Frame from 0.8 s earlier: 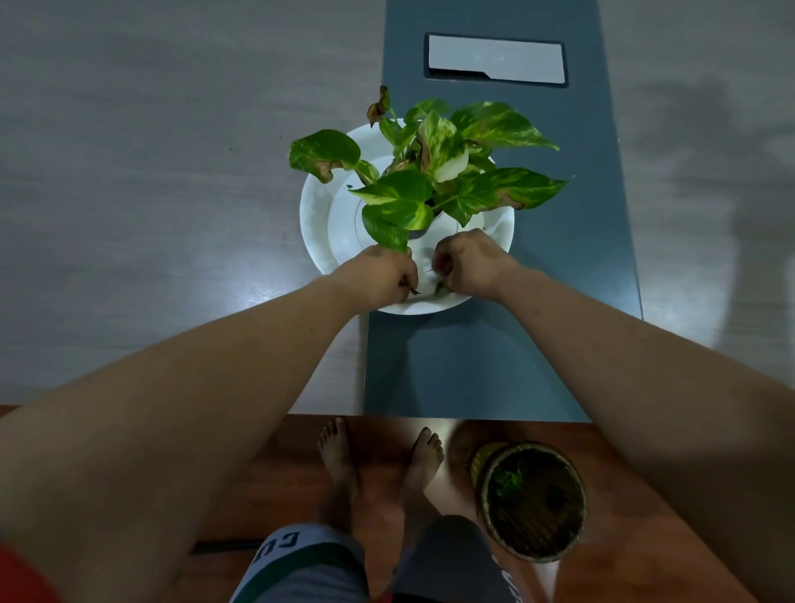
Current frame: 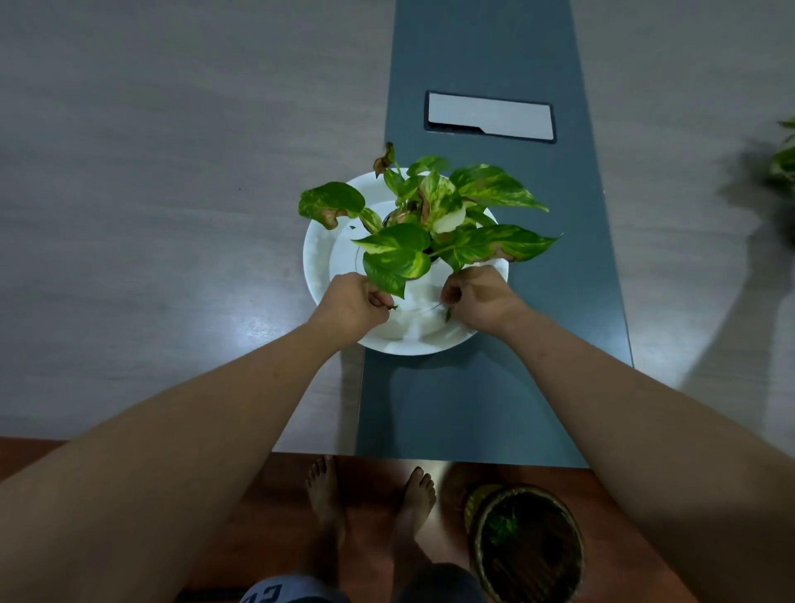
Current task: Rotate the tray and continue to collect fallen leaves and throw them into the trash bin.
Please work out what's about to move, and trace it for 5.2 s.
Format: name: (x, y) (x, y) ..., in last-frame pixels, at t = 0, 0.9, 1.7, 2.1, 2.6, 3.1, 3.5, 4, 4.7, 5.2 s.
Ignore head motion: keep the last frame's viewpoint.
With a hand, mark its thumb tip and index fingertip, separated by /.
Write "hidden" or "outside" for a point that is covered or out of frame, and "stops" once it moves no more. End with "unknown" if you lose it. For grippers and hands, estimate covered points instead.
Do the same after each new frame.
small green leaf scrap: (391, 306) (388, 306) (398, 309) (525, 341) (684, 560) hidden hidden hidden hidden hidden
small green leaf scrap: (447, 312) (454, 308) (473, 289) (586, 376) outside hidden hidden hidden hidden hidden
left hand: (378, 309)/(387, 307) (377, 313)/(385, 311) (388, 315)/(396, 309) (515, 346)/(523, 341) (673, 558)/(683, 558) (576, 572)/(576, 568) (553, 552)/(556, 552) (654, 570)/(643, 568) (507, 372)/(508, 389) (338, 326)/(336, 354)
right hand: (462, 301)/(447, 302) (473, 309)/(458, 306) (482, 300)/(475, 294) (580, 386)/(591, 388) outside outside (551, 594)/(557, 590) outside (620, 389)/(602, 396) (500, 313)/(500, 302)

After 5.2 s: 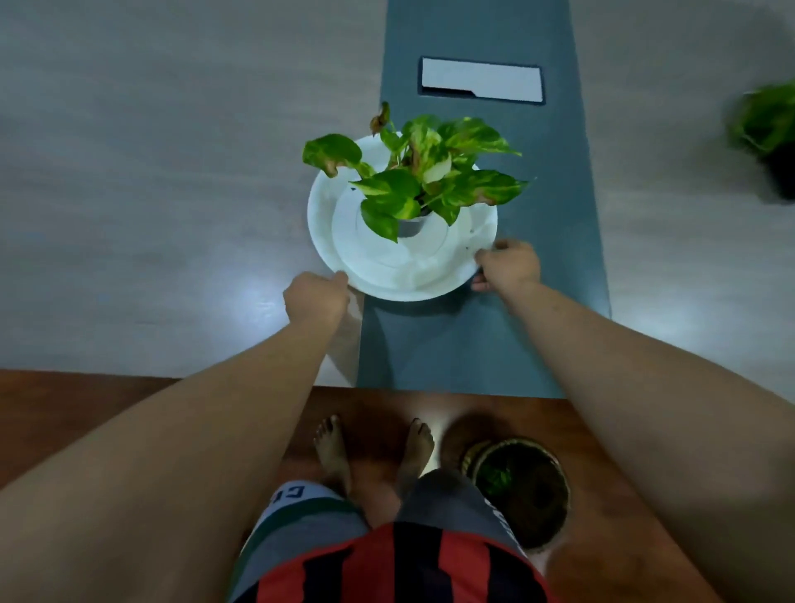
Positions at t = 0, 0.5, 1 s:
round white tray: (402, 216) (399, 182) (386, 138)
potted pothos plant with brown-edged leaves: (416, 174) (407, 138) (385, 84)
left hand: (338, 273)/(337, 296) (333, 224)/(335, 234) (312, 171)/(320, 182)
right hand: (485, 260)/(485, 253) (472, 235)/(472, 224) (445, 193)/(445, 181)

